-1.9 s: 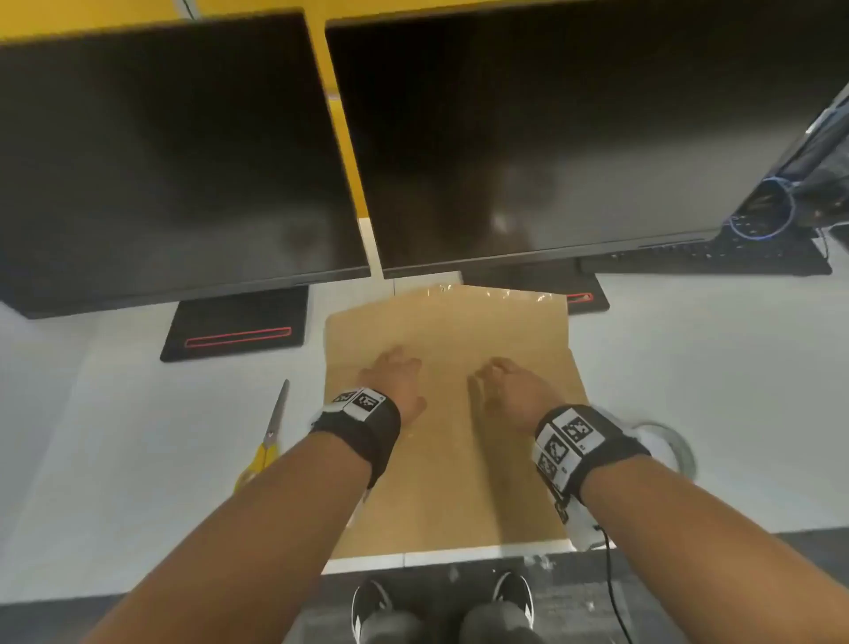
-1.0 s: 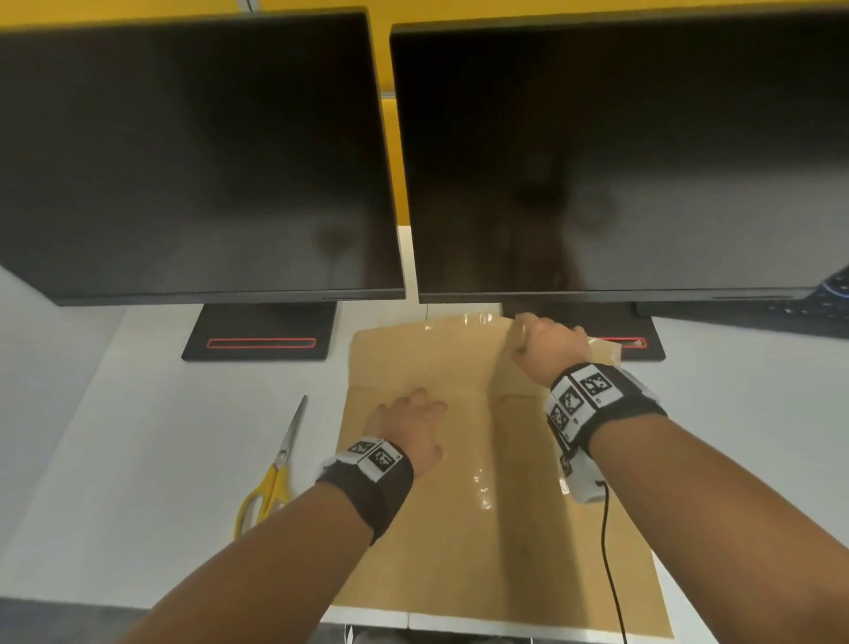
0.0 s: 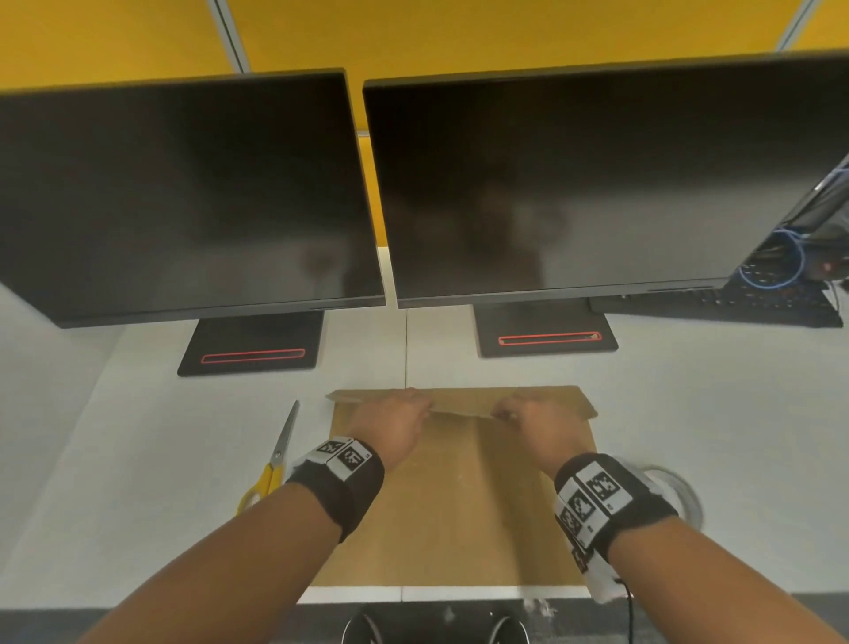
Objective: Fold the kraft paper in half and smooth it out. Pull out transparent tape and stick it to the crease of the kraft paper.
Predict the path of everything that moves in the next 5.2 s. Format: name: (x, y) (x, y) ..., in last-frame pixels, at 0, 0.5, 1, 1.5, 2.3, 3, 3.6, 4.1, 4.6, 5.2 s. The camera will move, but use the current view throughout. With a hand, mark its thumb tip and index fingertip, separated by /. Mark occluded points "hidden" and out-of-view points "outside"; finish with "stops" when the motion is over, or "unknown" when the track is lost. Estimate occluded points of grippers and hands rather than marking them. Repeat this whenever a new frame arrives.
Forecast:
roll of transparent tape: (666, 499) (666, 499) (666, 499) (666, 499) (643, 479) (490, 403) (469, 387) (491, 399) (462, 393) (448, 407)
left hand: (424, 406)/(430, 405) (428, 463)/(439, 431) (440, 463)/(442, 421) (477, 465)/(489, 417) (505, 449)/(501, 420) (464, 428)/(468, 420) (454, 409)/(454, 391) (493, 404)/(478, 418) (478, 387)/(452, 406) (453, 393)/(448, 416)
right hand: (511, 412)/(493, 408) (499, 458)/(481, 444) (513, 459)/(489, 443) (633, 479)/(605, 438) (629, 445)/(618, 442) (480, 369)/(475, 365) (505, 370)/(489, 360) (522, 377)/(519, 366) (556, 367)/(555, 360) (530, 386)/(526, 375)

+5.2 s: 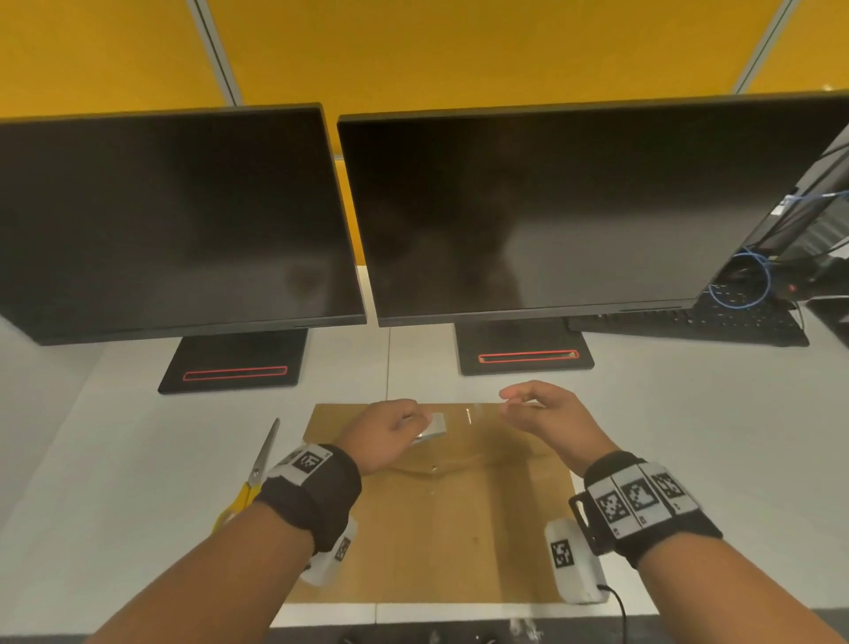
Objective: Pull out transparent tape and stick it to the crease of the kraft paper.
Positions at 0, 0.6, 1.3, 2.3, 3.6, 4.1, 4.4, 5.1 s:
roll of transparent tape: (419, 426) (433, 436) (432, 431) (395, 423) (379, 445) (384, 476) (400, 481) (426, 484)
left hand: (428, 411)/(422, 435) (432, 421)/(423, 445) (425, 415)/(422, 440) (420, 408)/(381, 432) (405, 428)/(382, 443) (421, 443)/(411, 454) (430, 451)/(420, 461) (440, 471)/(433, 476)
right hand: (503, 405)/(500, 394) (473, 450)/(452, 407) (466, 433)/(461, 434) (521, 401)/(511, 406) (555, 417)/(548, 431) (559, 422)/(551, 435) (561, 431)/(561, 441) (562, 447)/(559, 453)

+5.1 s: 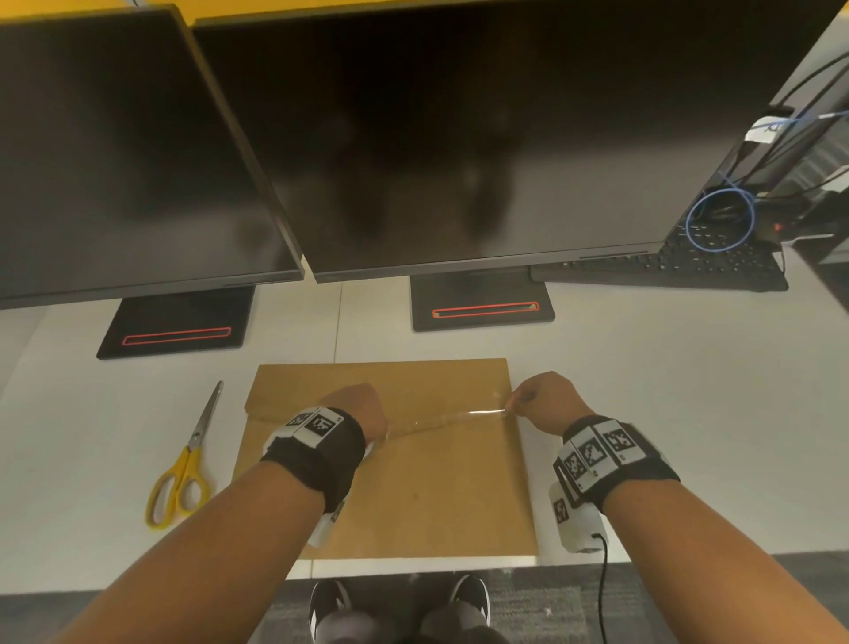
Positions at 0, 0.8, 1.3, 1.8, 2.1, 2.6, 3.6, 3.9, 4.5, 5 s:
roll of transparent tape: (363, 445) hidden hidden hidden hidden hidden (353, 443) (338, 448) (330, 455) (348, 428)
left hand: (383, 430)/(373, 436) (386, 419)/(379, 421) (398, 417)/(383, 418) (386, 416)/(385, 418) (389, 421)/(389, 423) (388, 419)/(387, 422) (367, 407)/(339, 439) (360, 416)/(334, 438) (360, 416)/(319, 458) (357, 439)/(347, 443)
right hand: (511, 404)/(509, 409) (513, 402)/(514, 406) (519, 402)/(518, 401) (436, 437)/(413, 424) (441, 440)/(415, 425) (497, 418)/(479, 415) (426, 457)/(393, 425) (420, 459)/(391, 426) (411, 457)/(371, 426) (412, 456)/(370, 431)

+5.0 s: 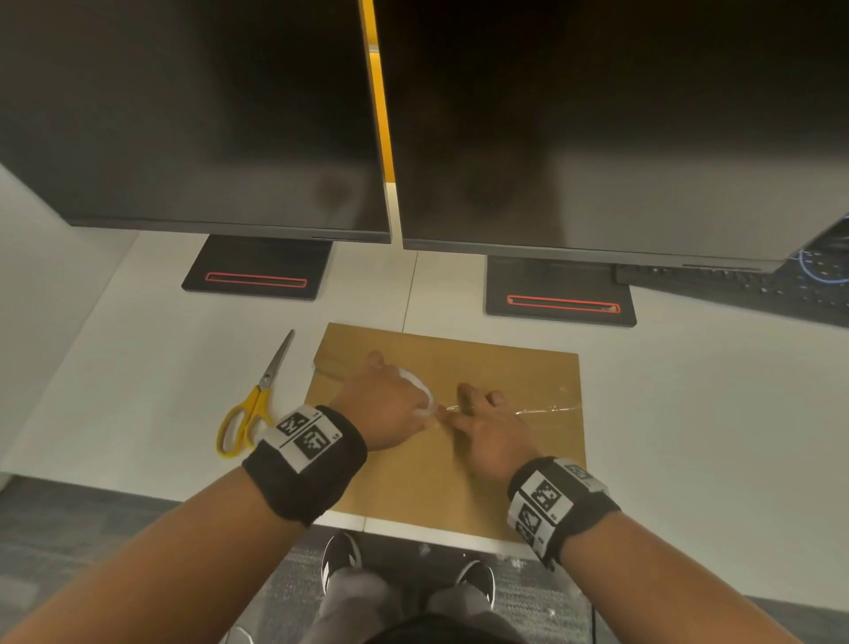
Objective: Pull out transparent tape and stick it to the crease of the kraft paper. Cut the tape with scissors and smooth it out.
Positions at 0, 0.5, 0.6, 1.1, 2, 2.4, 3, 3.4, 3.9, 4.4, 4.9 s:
roll of transparent tape: (406, 397) (392, 393) (391, 395) (399, 398) (399, 398) (399, 398) (399, 398) (399, 398) (393, 389) stops
yellow-handled scissors: (259, 394) (259, 394) (259, 394) (274, 384) (304, 361) (436, 345) (460, 365) (478, 391) (499, 438) (494, 439) (484, 433)
left hand: (429, 408)/(415, 411) (380, 416)/(388, 415) (381, 417)/(390, 414) (318, 354)/(318, 338) (325, 328)/(320, 339) (441, 305)/(440, 309) (463, 322)/(456, 324) (432, 358)/(419, 364) (400, 413)/(401, 408) (409, 404)/(415, 399) (410, 404)/(415, 398)
right hand: (473, 436)/(434, 404) (476, 445)/(433, 399) (474, 445)/(434, 399) (471, 431)/(436, 396) (460, 423)/(434, 395) (436, 390)/(459, 338) (458, 410)/(470, 357) (485, 424)/(481, 392) (521, 466)/(499, 427) (521, 460)/(492, 425) (516, 445)/(486, 415)

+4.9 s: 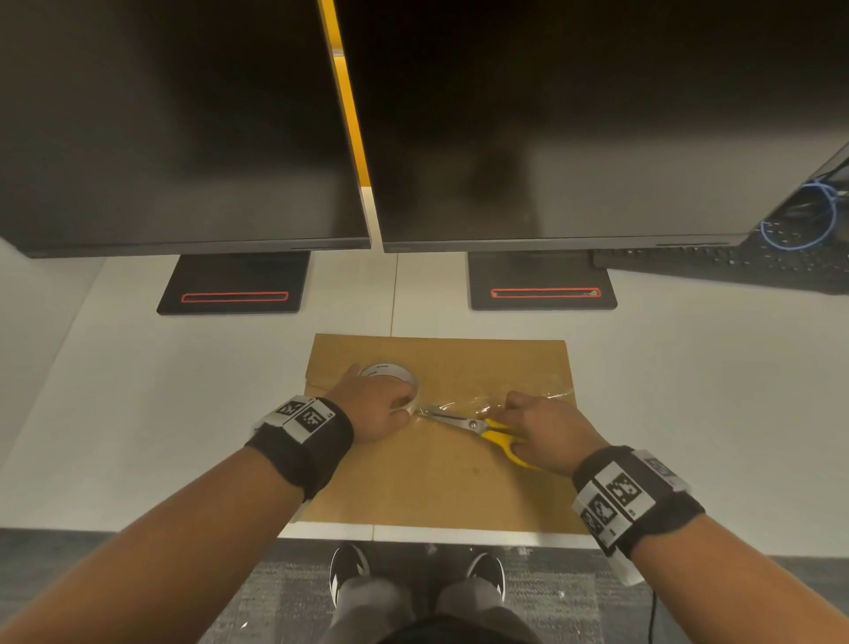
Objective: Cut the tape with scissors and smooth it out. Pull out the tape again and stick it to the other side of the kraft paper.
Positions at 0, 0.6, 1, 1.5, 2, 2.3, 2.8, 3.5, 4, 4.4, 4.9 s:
roll of transparent tape: (389, 388) (389, 387) (389, 388) (388, 388) (383, 358) (386, 341) stops
yellow-handled scissors: (483, 428) (481, 428) (480, 428) (482, 431) (537, 384) (536, 355) (519, 350) (528, 352) stops
left hand: (407, 407)/(411, 400) (406, 408)/(410, 401) (408, 407)/(414, 398) (408, 403)/(412, 397) (398, 369)/(408, 354) (390, 357)/(401, 347) (421, 427)/(453, 402) (398, 455)/(431, 417) (402, 440)/(436, 415) (407, 437)/(432, 416) (402, 443)/(434, 416)
right hand: (515, 436)/(482, 410) (513, 437)/(481, 414) (510, 443)/(484, 420) (511, 445)/(486, 422) (546, 414)/(537, 380) (560, 366)/(542, 350) (529, 380)/(501, 359) (486, 446)/(464, 408) (514, 452)/(524, 387) (516, 455)/(542, 381) (520, 454)/(548, 383)

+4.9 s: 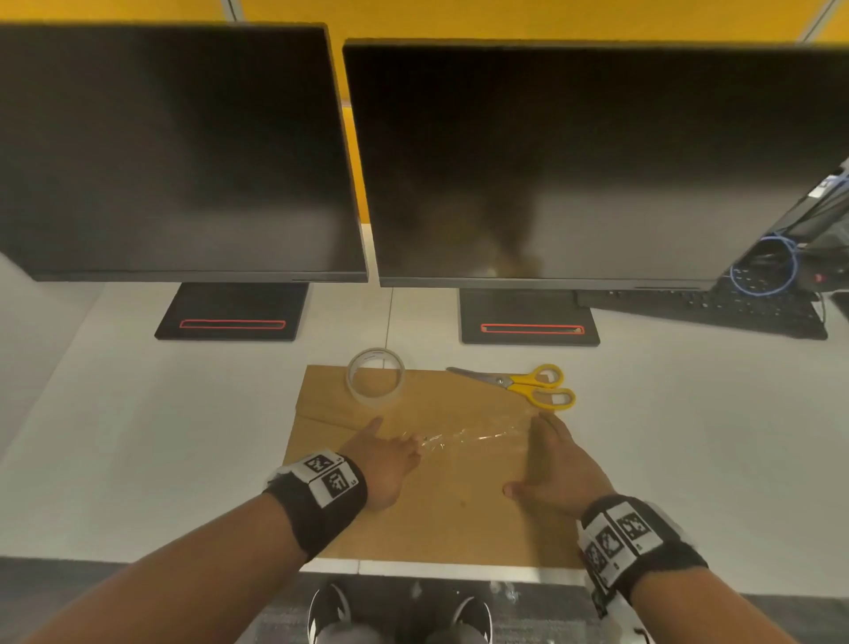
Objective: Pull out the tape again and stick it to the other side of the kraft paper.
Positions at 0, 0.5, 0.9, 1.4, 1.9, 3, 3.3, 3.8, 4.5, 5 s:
roll of transparent tape: (375, 376) (375, 372) (391, 365) (402, 367) (388, 380) (332, 399) (318, 389) (323, 394) (293, 390) hidden
left hand: (391, 473)/(423, 446) (375, 400)/(381, 379) (379, 383)/(387, 377) (394, 386)/(403, 381) (392, 373)/(394, 378) (350, 362)/(313, 389) (352, 382)/(335, 393) (343, 374)/(305, 390) (318, 373)/(291, 386) (322, 390)/(302, 392)
right hand: (506, 486)/(534, 415) (451, 411)/(448, 392) (424, 378)/(432, 346) (425, 367)/(428, 361) (421, 372)/(419, 379) (426, 415)/(427, 428) (433, 418)/(432, 430) (447, 428)/(442, 439) (442, 435)/(442, 446) (449, 444)/(446, 452)

